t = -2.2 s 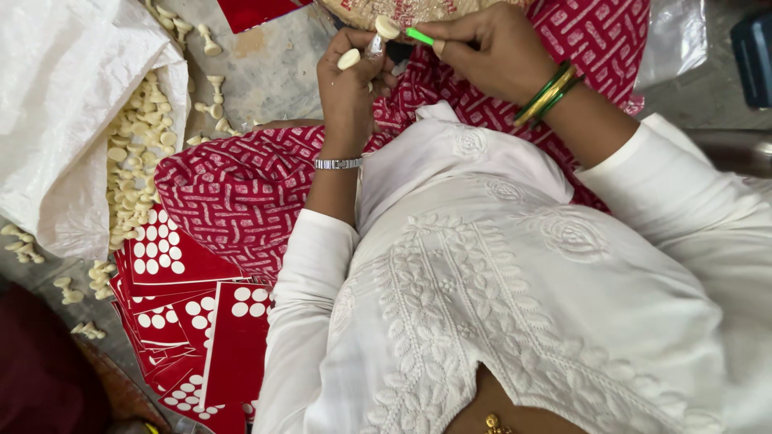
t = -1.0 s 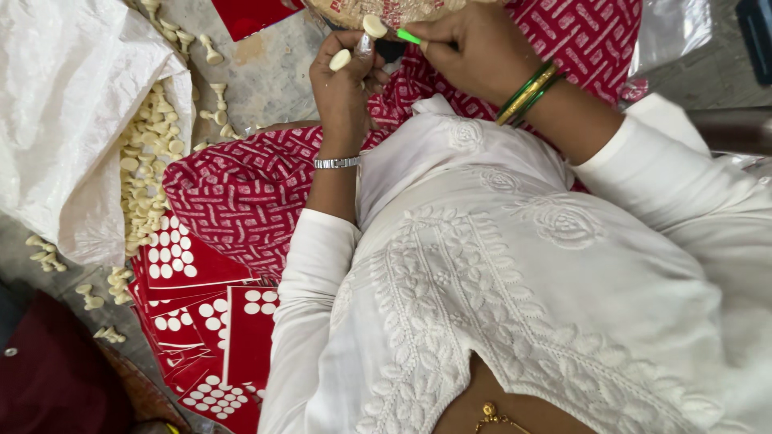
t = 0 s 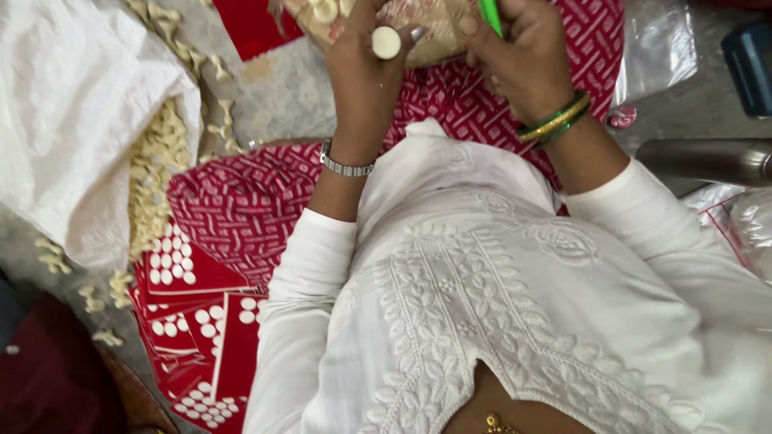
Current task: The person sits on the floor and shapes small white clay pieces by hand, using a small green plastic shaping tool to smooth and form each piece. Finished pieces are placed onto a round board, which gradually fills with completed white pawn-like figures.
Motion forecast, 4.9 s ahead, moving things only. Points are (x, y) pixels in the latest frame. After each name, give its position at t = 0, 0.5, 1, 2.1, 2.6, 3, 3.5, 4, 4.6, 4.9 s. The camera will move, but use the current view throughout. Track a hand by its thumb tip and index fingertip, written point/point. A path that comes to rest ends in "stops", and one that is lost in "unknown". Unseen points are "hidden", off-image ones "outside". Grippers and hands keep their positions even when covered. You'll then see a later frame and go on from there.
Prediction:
green utility knife: (490, 14) (447, 32) (417, 62) (410, 70) (419, 54) (435, 21) (428, 20) (413, 68) stops
white pawn: (386, 42) (408, 80) (382, 57) (382, 57) (410, 84) (408, 76) (402, 75) (381, 54) stops
left hand: (415, 29)/outside (421, 78)/(387, 36) (376, 71)/(374, 69) (370, 73)/(371, 75) (408, 99)/(402, 90) (403, 93)/(401, 73) (387, 92)/(390, 67) (372, 71)/(372, 60) (364, 76)/(369, 64) (362, 79)/(369, 68)
right hand: (464, 24)/(464, 15) (417, 67)/(420, 65) (429, 77)/(412, 46) (430, 86)/(409, 62) (413, 87)/(404, 71) (419, 59)/(421, 63) (409, 59)/(410, 50) (426, 86)/(410, 57) stops

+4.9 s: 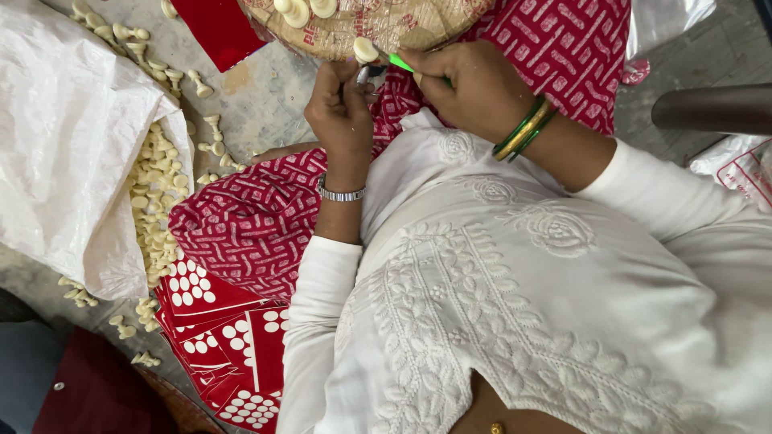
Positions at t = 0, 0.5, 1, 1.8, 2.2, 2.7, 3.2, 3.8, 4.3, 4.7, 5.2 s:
green utility knife: (402, 63) (403, 54) (408, 47) (396, 54) outside outside outside outside outside outside outside
white pawn: (364, 53) (395, 87) (365, 59) (363, 50) (348, 18) hidden hidden hidden hidden hidden hidden
handful of white pawns: hidden hidden hidden hidden hidden hidden hidden hidden hidden (165, 219) (132, 245)
left hand: (351, 78)/(356, 66) (378, 86)/(387, 84) (359, 70)/(357, 66) (355, 63)/(352, 60) (366, 4)/(345, 3) (400, 2)/outside unknown
right hand: (424, 78)/(400, 54) (407, 85)/(394, 68) (404, 68)/(383, 37) (413, 64)/(393, 41) (443, 18)/outside (467, 13)/outside outside outside outside outside outside

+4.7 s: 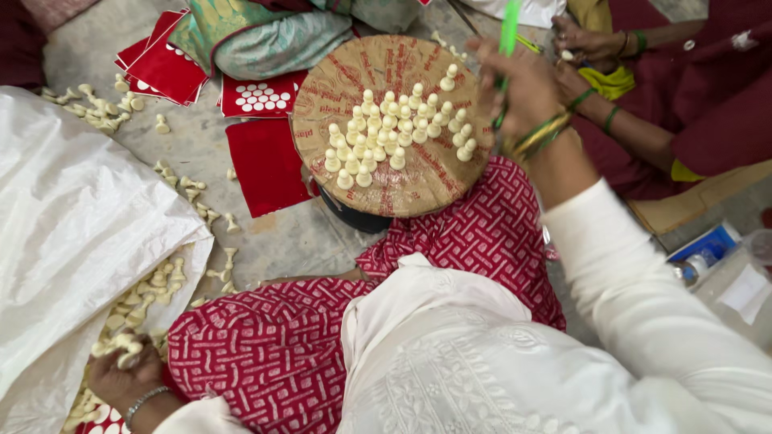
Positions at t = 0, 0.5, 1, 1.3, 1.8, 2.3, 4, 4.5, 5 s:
green utility knife: (509, 36) (501, 111) (442, 181) (423, 221) (427, 226) (426, 218) (439, 226) (433, 223) (426, 220)
handful of white pawns: (121, 348) (72, 371) (212, 287) (376, 247) (376, 256) (370, 255) (393, 271) (372, 248) (372, 242)
white pawn: hidden hidden hidden (392, 243) (401, 250) (399, 240) (414, 231) hidden hidden
left hand: (111, 342)/(92, 332) (44, 360)/(63, 354) (210, 270)/(208, 254) (397, 252)/(386, 229) (406, 260)/(387, 251) (389, 251)/(380, 245) (394, 238)/(401, 235) (357, 235)/(367, 221) (380, 237)/(372, 220)
right hand: (483, 52)/(475, 51) (478, 130)/(465, 123) (425, 204)/(418, 199) (397, 228)/(389, 225) (405, 236)/(402, 238) (403, 224)/(397, 229) (419, 220)/(409, 226) unknown

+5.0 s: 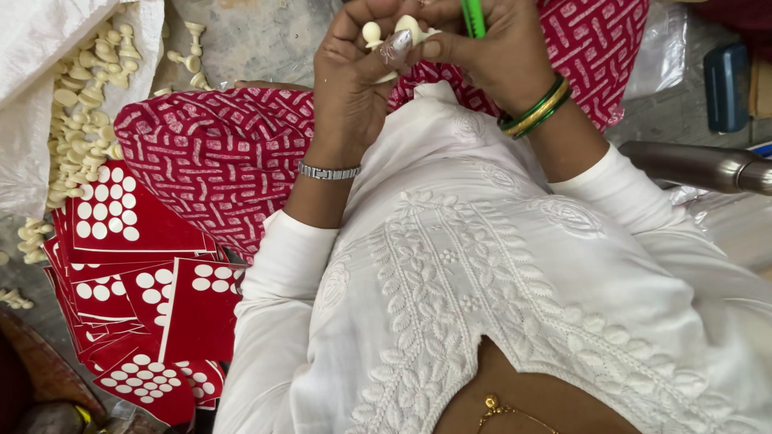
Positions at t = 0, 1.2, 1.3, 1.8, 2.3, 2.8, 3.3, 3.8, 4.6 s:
green utility knife: (473, 17) (466, 15) (422, 30) (465, 27) (480, 4) (439, 39) (444, 34) (464, 9) outside
white pawn: hidden (390, 34) (394, 37) (420, 63) (411, 22) (406, 14) (410, 17) (386, 4) outside
left hand: (399, 35)/(391, 2) (332, 7)/outside (340, 8)/outside (397, 41)/(408, 34) (401, 41)/(397, 33) (397, 30)/(393, 27) (396, 35)/(393, 33) (396, 5)/outside outside
right hand: (423, 41)/(419, 14) (411, 59)/(409, 18) (406, 70)/(403, 29) (421, 59)/(417, 49) (444, 18)/outside (452, 56)/(440, 21) (457, 53)/(444, 20) (470, 30)/outside outside

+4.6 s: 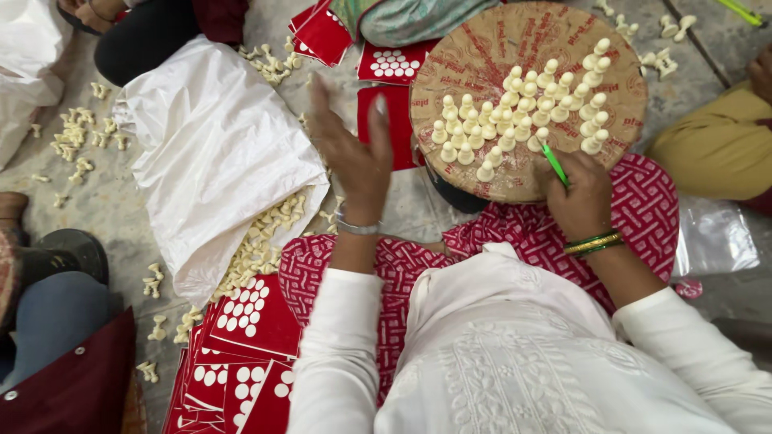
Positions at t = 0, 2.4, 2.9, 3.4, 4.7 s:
green utility knife: (555, 164) (597, 172) (594, 171) (593, 167) (531, 147)
left hand: (374, 105)/(318, 78) (409, 34)/outside (372, 152)/(256, 200) (282, 271)/(142, 338) (511, 144)/(461, 99)
right hand: (544, 167)/(546, 156) (573, 159)/(568, 160) (572, 157)/(568, 153) (570, 156)/(566, 150) (530, 165)/(507, 137)

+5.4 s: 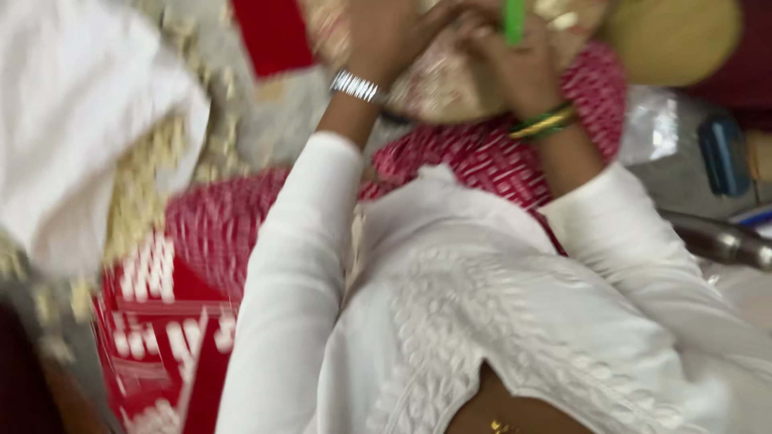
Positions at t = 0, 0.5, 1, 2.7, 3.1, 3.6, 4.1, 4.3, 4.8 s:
green utility knife: (514, 20) (554, 27) (565, 21) hidden (404, 131) (493, 88) (461, 110) (449, 113) (438, 74)
handful of white pawns: hidden hidden hidden (166, 192) (370, 157) (368, 170) (378, 162) (392, 152) (373, 128)
right hand: (478, 31)/(469, 10) (515, 28)/(506, 2) (527, 31)/(515, 10) outside (377, 158)/(354, 125) (432, 124)/(426, 105) (420, 142)/(410, 139) (415, 142)/(404, 141) (442, 96)/(432, 65)

